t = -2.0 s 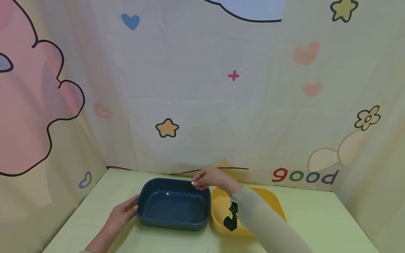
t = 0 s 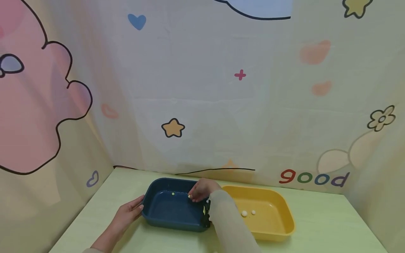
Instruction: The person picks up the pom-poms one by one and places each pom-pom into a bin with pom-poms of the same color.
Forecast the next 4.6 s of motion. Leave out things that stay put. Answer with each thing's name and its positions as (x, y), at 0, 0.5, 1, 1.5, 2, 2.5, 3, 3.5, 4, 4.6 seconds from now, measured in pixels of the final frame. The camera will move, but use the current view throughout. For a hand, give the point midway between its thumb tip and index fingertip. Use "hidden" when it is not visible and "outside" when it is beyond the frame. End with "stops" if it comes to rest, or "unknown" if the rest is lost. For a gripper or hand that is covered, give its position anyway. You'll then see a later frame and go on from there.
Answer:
small yellow pom-pom: (190, 197) (187, 200) (183, 202) stops
right hand: (193, 192) (191, 195) (190, 195) (192, 180) (200, 180) (209, 219) (218, 242) stops

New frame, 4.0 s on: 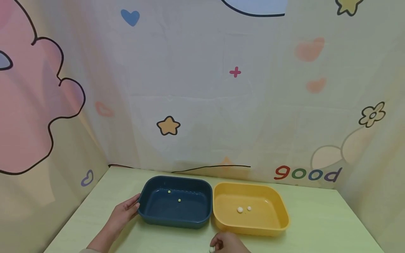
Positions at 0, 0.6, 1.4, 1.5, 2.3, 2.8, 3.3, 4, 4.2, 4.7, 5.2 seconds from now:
medium white pom-pom: (212, 249) (214, 247) (233, 249) (236, 249) (262, 226) (267, 205) (266, 197) (258, 194) (257, 193) (256, 196) (254, 200)
right hand: (214, 242) (214, 240) (234, 241) (237, 240) (260, 220) (264, 201) (263, 194) (257, 191) (255, 190) (255, 192) (252, 197)

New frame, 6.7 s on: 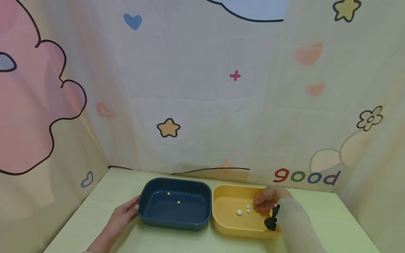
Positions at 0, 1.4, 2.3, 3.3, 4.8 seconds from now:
right hand: (253, 198) (230, 229) (209, 252) unknown

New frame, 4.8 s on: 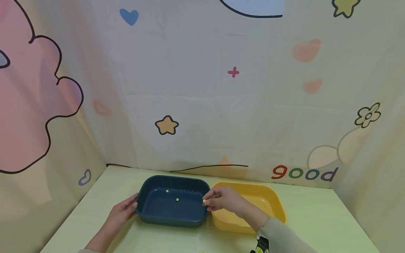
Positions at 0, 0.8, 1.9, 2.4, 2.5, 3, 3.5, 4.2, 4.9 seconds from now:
small yellow pom-pom: (204, 202) (196, 188) (188, 192) (187, 198) (186, 200) (180, 209) stops
right hand: (206, 197) (198, 184) (189, 188) (189, 195) (189, 196) (190, 198) (189, 192) (191, 180) (197, 198)

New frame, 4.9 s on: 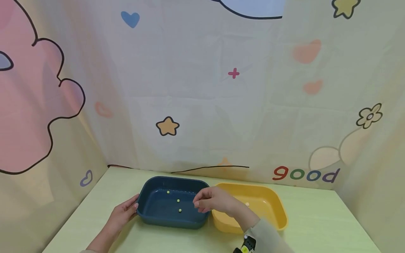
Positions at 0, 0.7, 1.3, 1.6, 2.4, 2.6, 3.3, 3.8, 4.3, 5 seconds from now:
small white pom-pom: outside outside outside outside (211, 244) (217, 244) (247, 233) (259, 210) (261, 198) (262, 193)
right hand: (198, 199) (208, 231) (210, 245) (210, 246) (212, 238) (217, 238) (245, 227) (256, 206) (259, 194) (259, 190)

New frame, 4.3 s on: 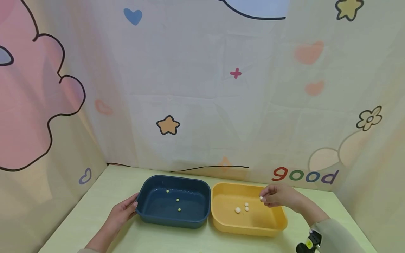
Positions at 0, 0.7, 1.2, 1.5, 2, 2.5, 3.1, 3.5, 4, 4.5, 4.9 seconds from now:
small white pom-pom: (261, 198) (262, 193) (257, 198) (255, 204) (255, 209) (251, 210) stops
right hand: (259, 195) (258, 190) (254, 194) (253, 200) (253, 205) (254, 200) (250, 194) (239, 206) (218, 227) (206, 241) (205, 244)

